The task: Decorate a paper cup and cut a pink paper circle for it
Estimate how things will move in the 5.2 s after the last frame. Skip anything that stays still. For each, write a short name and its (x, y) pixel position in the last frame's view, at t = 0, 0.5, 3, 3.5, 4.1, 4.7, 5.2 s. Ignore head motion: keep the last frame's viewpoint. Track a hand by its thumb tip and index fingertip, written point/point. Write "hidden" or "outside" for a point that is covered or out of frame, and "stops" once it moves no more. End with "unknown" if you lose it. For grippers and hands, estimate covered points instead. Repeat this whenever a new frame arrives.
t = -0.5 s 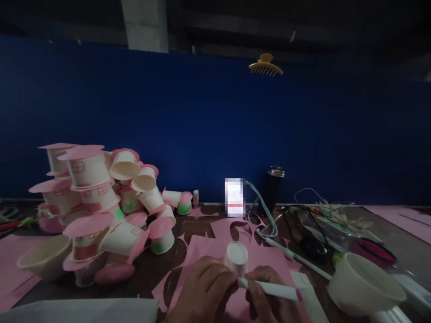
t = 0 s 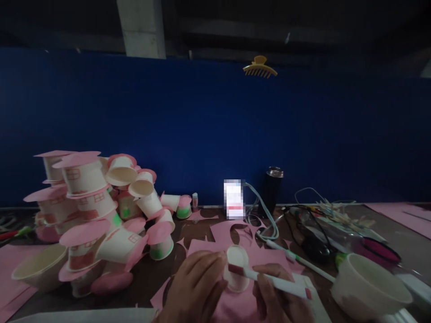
white paper cup with red drawings: (236, 268) (237, 268) (194, 243) (199, 272) (195, 285) (194, 292) (192, 296)
white marker with pink end: hidden (272, 286) (244, 283) (251, 270) (250, 272) (255, 294) (247, 311)
left hand: (223, 280)/(227, 261) (223, 282)/(230, 268) (195, 247)/(184, 229) (198, 286)/(201, 251) (189, 308)/(201, 269) (186, 319)/(199, 274) (184, 322)/(199, 277)

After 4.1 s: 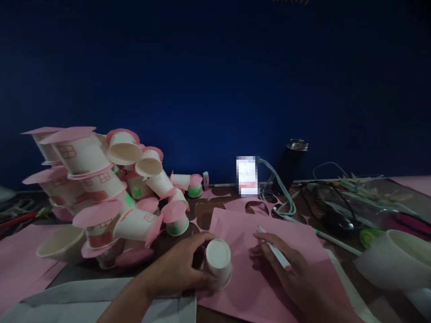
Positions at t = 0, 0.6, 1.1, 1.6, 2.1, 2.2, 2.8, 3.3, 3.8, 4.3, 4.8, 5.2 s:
white paper cup with red drawings: (218, 262) (218, 269) (216, 272) (215, 275) stops
white marker with pink end: (275, 249) (285, 271) (277, 287) (264, 304) (252, 313) (251, 313) (251, 307) (252, 290) (253, 279) (252, 266) (250, 262) (249, 260)
left hand: (214, 284)/(222, 247) (212, 293)/(221, 251) (211, 296)/(221, 254) (211, 302)/(221, 257) (213, 300)/(219, 257) (213, 300)/(219, 257) (213, 299)/(219, 258) stops
right hand: (266, 245)/(256, 238) (269, 268)/(258, 249) (261, 282)/(263, 292) (250, 308)/(246, 300) outside/(231, 316) outside/(230, 314) (238, 313)/(231, 311) (239, 290)/(240, 299) (242, 277)/(245, 290) (242, 265)/(247, 281) (244, 260)/(250, 274) (243, 256)/(246, 270)

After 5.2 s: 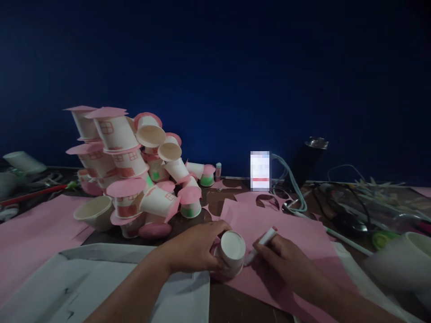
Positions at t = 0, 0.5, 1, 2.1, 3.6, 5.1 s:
white marker with pink end: (261, 244) (258, 240) (258, 234) (256, 231) (244, 217) hidden
right hand: (257, 239)/(257, 253) (252, 235)/(258, 248) (251, 228)/(257, 243) (249, 224)/(256, 247) (236, 216)/(241, 228) unknown

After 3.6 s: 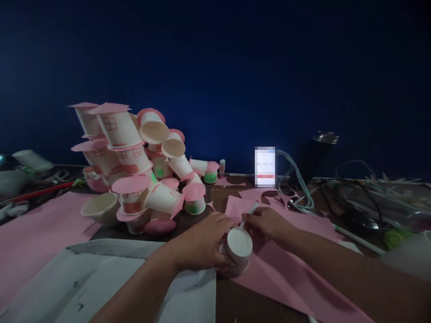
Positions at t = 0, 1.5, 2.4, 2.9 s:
white marker with pink end: (249, 214) hidden (257, 194) hidden

